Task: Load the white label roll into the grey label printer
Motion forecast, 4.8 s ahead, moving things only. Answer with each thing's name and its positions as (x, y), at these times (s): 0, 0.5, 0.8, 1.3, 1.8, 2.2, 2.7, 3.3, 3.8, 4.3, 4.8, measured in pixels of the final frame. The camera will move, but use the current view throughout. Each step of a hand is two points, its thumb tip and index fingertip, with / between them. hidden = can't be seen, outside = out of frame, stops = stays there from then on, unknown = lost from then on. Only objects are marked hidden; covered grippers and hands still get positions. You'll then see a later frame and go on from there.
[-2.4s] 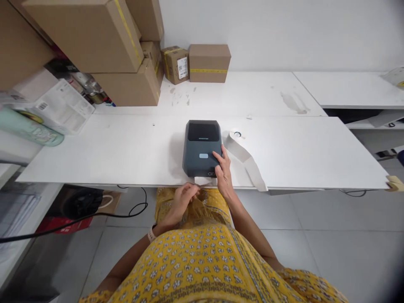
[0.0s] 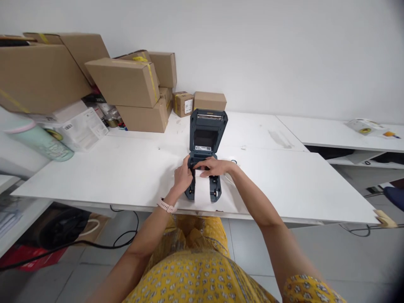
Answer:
grey label printer with hinged lid: (205, 154) (205, 154) (205, 154) (205, 154) (205, 154) (205, 154) (205, 154) (205, 154) (205, 154) (205, 150) (204, 170)
large white label roll: (233, 162) (233, 162) (233, 162) (233, 163) (214, 165) (200, 166) stops
small, nearly empty label roll: (203, 171) (276, 174) (258, 177) stops
left hand: (189, 171)/(190, 155) (189, 170)/(191, 156) (189, 170)/(190, 156) (189, 168)/(188, 156) (189, 168)/(187, 158) (189, 168)/(186, 157) (189, 169)/(187, 157) (189, 169)/(189, 158) (190, 169)/(189, 161) (198, 188)/(187, 173) (195, 188)/(183, 172)
right hand: (202, 175)/(194, 169) (275, 179)/(271, 172) (257, 181)/(256, 174) (238, 171)/(232, 156) unknown

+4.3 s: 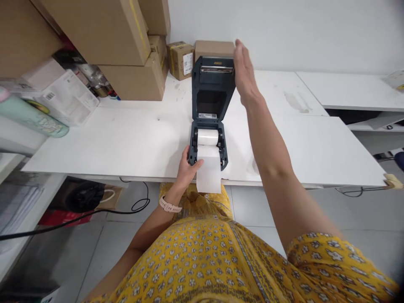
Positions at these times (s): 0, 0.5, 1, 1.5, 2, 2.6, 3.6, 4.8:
grey label printer with hinged lid: (210, 118) (210, 140) (210, 141) (210, 141) (210, 141) (210, 141) (211, 128) (210, 118)
left hand: (203, 159)/(191, 144) (200, 159)/(186, 143) (201, 153)/(197, 144) (199, 162)/(192, 152) (215, 185)/(207, 192) (189, 159)/(189, 153) (182, 125)/(187, 119) (194, 143)/(192, 137)
right hand: (242, 45)/(232, 43) (229, 144)/(219, 138) (221, 154)/(227, 140) (221, 154)/(229, 140) (222, 154)/(229, 140) (210, 156)/(209, 152) (249, 95)/(238, 74) (214, 143)/(201, 119)

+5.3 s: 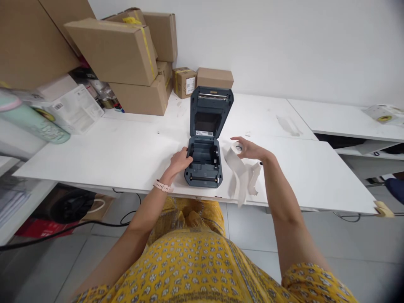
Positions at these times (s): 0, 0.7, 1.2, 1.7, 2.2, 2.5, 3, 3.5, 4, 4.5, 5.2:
small, nearly empty label roll: (258, 167) (260, 159) (202, 159) (201, 161) (201, 161) (201, 161) (202, 160) stops
left hand: (189, 158)/(188, 152) (190, 158)/(189, 152) (192, 157)/(191, 151) (194, 156)/(192, 153) (193, 156)/(192, 152) (194, 156)/(191, 152) (194, 156)/(191, 152) (202, 169)/(204, 160) (209, 185)/(208, 172) (213, 192)/(210, 171) (206, 206)/(212, 197)
right hand: (236, 157)/(229, 139) (254, 163)/(247, 154) (201, 161)/(195, 154) (203, 162)/(196, 158) (197, 172)/(195, 159) (197, 174)/(194, 158) (200, 178)/(194, 157) (200, 178)/(195, 157) (202, 178)/(195, 157) (203, 180)/(196, 157) (242, 79)/(223, 93)

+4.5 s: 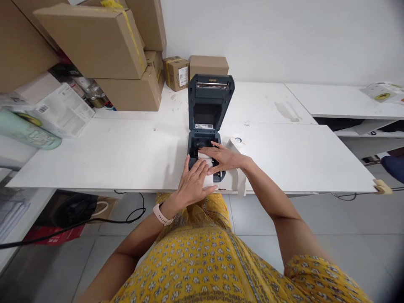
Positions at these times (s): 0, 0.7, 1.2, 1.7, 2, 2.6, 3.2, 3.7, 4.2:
grey label printer with hinged lid: (206, 129) (206, 129) (206, 152) (207, 152) (207, 152) (207, 152) (208, 148) (206, 132) (207, 131)
left hand: (216, 186)/(212, 165) (211, 201)/(216, 191) (196, 161)/(185, 152) (195, 172)/(190, 163) (210, 187)/(212, 199) (202, 187)/(203, 197) (184, 157)/(189, 147) (194, 153)/(191, 141) (192, 152)/(191, 139)
right hand: (205, 175)/(196, 151) (241, 62)/(220, 81) (217, 166)/(230, 147) (217, 165)/(229, 150) (218, 165)/(228, 150) (210, 169)/(205, 162) (241, 160)/(233, 145) (237, 104)/(241, 80) (202, 154)/(199, 154)

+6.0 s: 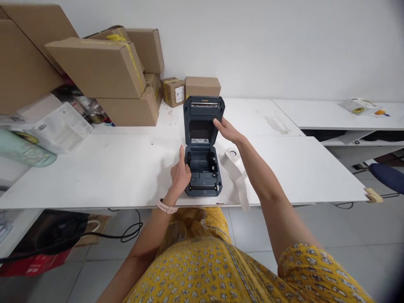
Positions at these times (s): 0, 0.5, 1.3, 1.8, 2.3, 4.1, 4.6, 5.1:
grey label printer with hinged lid: (203, 145) (202, 144) (202, 144) (202, 144) (202, 144) (203, 167) stops
large white label roll: (231, 157) (231, 156) (199, 158) (199, 161) stops
left hand: (188, 164)/(181, 146) (187, 165)/(182, 147) (185, 165)/(179, 151) (186, 165)/(181, 151) (189, 166)/(185, 155) (189, 181)/(174, 167) (195, 180)/(188, 168) (195, 204)/(194, 210)
right hand: (213, 119)/(207, 112) (237, 163)/(226, 150) (199, 168)/(194, 153) (195, 171)/(193, 157) (195, 200)/(194, 181) (215, 182)/(215, 166) (213, 182)/(222, 166) (218, 186)/(217, 168)

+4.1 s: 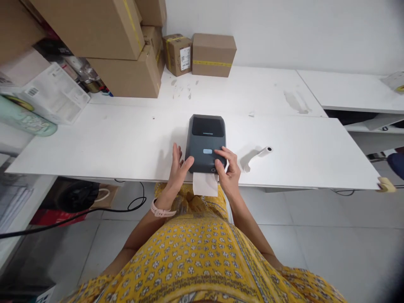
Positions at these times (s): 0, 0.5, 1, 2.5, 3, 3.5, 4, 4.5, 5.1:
grey label printer with hinged lid: (206, 145) (206, 145) (207, 145) (207, 145) (206, 145) (206, 128) (207, 120) stops
large white label roll: (205, 140) (205, 140) (205, 140) (205, 140) (205, 140) (205, 140) (205, 140) (204, 140) (242, 134)
left hand: (191, 158)/(176, 144) (197, 157)/(190, 146) (195, 181)/(194, 187) (187, 159)/(185, 144) (185, 157)/(187, 144) (173, 118)/(178, 111) (192, 145)/(189, 135) stops
right hand: (219, 161)/(219, 144) (216, 161)/(227, 145) (222, 165)/(222, 147) (227, 165)/(227, 147) (226, 165)/(223, 147) (241, 83)/(242, 50) (202, 124)/(200, 109) (207, 149)/(194, 124) (244, 138)/(242, 124)

